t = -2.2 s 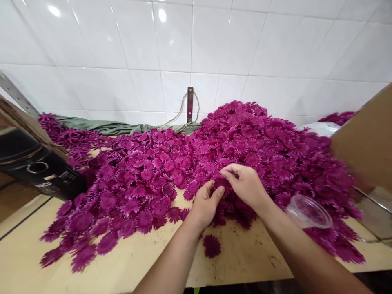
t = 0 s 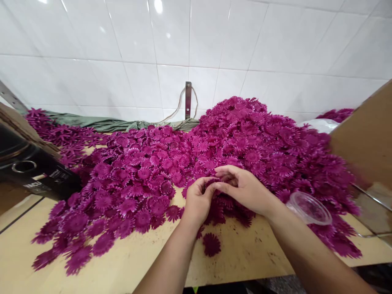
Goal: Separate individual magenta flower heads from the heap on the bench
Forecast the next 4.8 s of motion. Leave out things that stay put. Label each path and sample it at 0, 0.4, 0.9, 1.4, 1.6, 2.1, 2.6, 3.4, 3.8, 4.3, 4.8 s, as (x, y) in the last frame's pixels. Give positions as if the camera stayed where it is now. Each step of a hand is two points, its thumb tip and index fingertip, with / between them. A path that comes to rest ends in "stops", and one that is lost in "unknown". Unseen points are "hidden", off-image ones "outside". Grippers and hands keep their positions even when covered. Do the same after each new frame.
magenta flower head: hidden hidden hidden hidden hidden hidden hidden (244, 153) (224, 178) hidden hidden
left hand: (220, 183)/(218, 181) (213, 176)/(212, 190) (216, 178)/(206, 192) (222, 182)/(218, 189) (223, 183)/(217, 189) (225, 183)/(219, 190) (217, 177)/(206, 194) (217, 179)/(214, 188) (218, 184)/(218, 177) (216, 180)/(217, 182) (215, 178)/(212, 195)
right hand: (215, 184)/(213, 173) (214, 184)/(208, 187) (222, 168)/(218, 162) (239, 154)/(240, 153) (227, 167)/(226, 160) (220, 176)/(217, 178) (217, 182)/(215, 181) (241, 147)/(248, 152) (224, 174)/(228, 178) (223, 174)/(223, 175) (216, 189)/(217, 188)

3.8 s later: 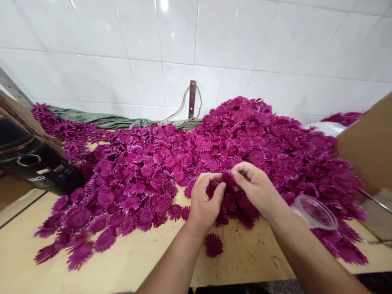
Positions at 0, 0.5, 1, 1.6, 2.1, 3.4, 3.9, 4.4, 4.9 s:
stack of magenta flower heads: (217, 186) (219, 183) (218, 188) (222, 185) (221, 187) (224, 187) (217, 189) (222, 188) (229, 193)
left hand: (222, 184)/(222, 177) (220, 180)/(220, 181) (219, 177)/(215, 194) (225, 185)/(221, 189) (223, 180)/(213, 195) (228, 188)/(225, 188) (222, 183)/(220, 184) (227, 185)/(223, 185) (228, 189)/(223, 177)
right hand: (228, 173)/(233, 178) (228, 174)/(227, 175) (220, 189)/(221, 188) (234, 172)/(232, 170) (223, 191)/(222, 189) (233, 181)/(224, 182) (243, 165)/(236, 158) (227, 186)/(225, 189) (259, 153)/(261, 141)

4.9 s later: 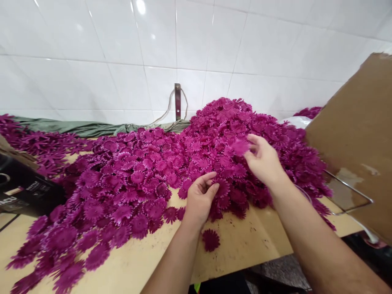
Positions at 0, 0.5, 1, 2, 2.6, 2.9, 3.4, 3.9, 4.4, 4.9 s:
stack of magenta flower heads: (220, 189) (215, 182) (213, 182) (214, 186) (218, 190) (210, 193) (218, 201) (220, 200) (226, 202) (227, 202)
magenta flower head: (241, 146) (217, 177) hidden hidden hidden hidden hidden hidden hidden hidden
left hand: (219, 185)/(214, 175) (219, 183)/(212, 175) (213, 181)/(207, 171) (219, 184)/(214, 174) (225, 191)/(218, 182) (216, 192)/(207, 176) (227, 199)/(225, 199) (224, 200)/(224, 190) (216, 191)/(218, 196) (226, 196)/(227, 193)
right hand: (244, 149)/(244, 138) (220, 185)/(221, 187) (244, 147)/(247, 146) (233, 154)/(233, 146) (221, 188)/(221, 192) (245, 160)/(250, 164) (227, 199)/(227, 190) (229, 195)/(232, 194) (232, 203)/(235, 198) (240, 200)/(240, 196)

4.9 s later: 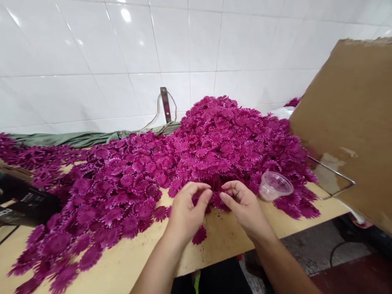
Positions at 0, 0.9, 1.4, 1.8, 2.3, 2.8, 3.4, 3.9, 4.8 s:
stack of magenta flower heads: (209, 196) (199, 190) (159, 171) hidden hidden hidden hidden hidden hidden
small stack of magenta flower heads: hidden hidden (217, 215) (215, 197) (209, 200) (207, 200) (204, 199) (208, 200) (176, 191)
left hand: (208, 190)/(210, 187) (196, 181)/(197, 185) (170, 169)/(171, 172) (209, 198)/(212, 193) (205, 194)/(199, 207) (206, 194)/(198, 207) (207, 194)/(198, 207) (212, 194)/(201, 206) (174, 188)/(182, 186)
right hand: (219, 192)/(222, 189) (215, 197)/(213, 196) (213, 210)/(213, 221) (215, 198)/(215, 196) (216, 198)/(219, 194) (221, 181)/(223, 185) (201, 208)/(203, 203) (211, 198)/(211, 202) (225, 164)/(218, 159)

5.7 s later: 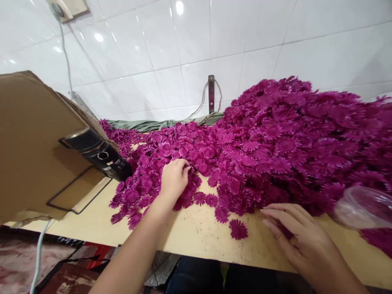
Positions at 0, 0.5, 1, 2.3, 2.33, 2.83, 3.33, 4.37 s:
clump of magenta flower heads: hidden hidden hidden (255, 187) (254, 186) (245, 192) (243, 190) hidden
left hand: (188, 167)/(190, 168) (252, 209)/(254, 206) (246, 229)/(252, 236) (259, 191)/(253, 190) (259, 191)/(253, 193) (249, 185)/(243, 193) (247, 177)/(245, 184) (223, 166)/(232, 154)
right hand: (270, 222)/(263, 215) (266, 209)/(262, 213) (360, 210)/(365, 211) (257, 183)/(261, 192) (255, 183)/(260, 193) (243, 180)/(251, 196) (246, 181)/(246, 192) (230, 159)/(224, 149)

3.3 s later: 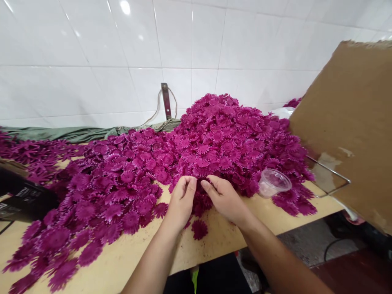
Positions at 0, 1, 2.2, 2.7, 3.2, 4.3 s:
clump of magenta flower heads: (198, 190) hidden hidden hidden (184, 185) (186, 194)
left hand: (199, 178)/(199, 184) (178, 172)/(187, 159) (161, 169)/(178, 152) (167, 168)/(196, 159) (178, 177)/(188, 175) (185, 189)/(178, 202)
right hand: (200, 181)/(201, 191) (182, 164)/(179, 154) (173, 171)/(178, 148) (186, 160)/(185, 149) (189, 168)/(187, 166) (188, 182)/(192, 195)

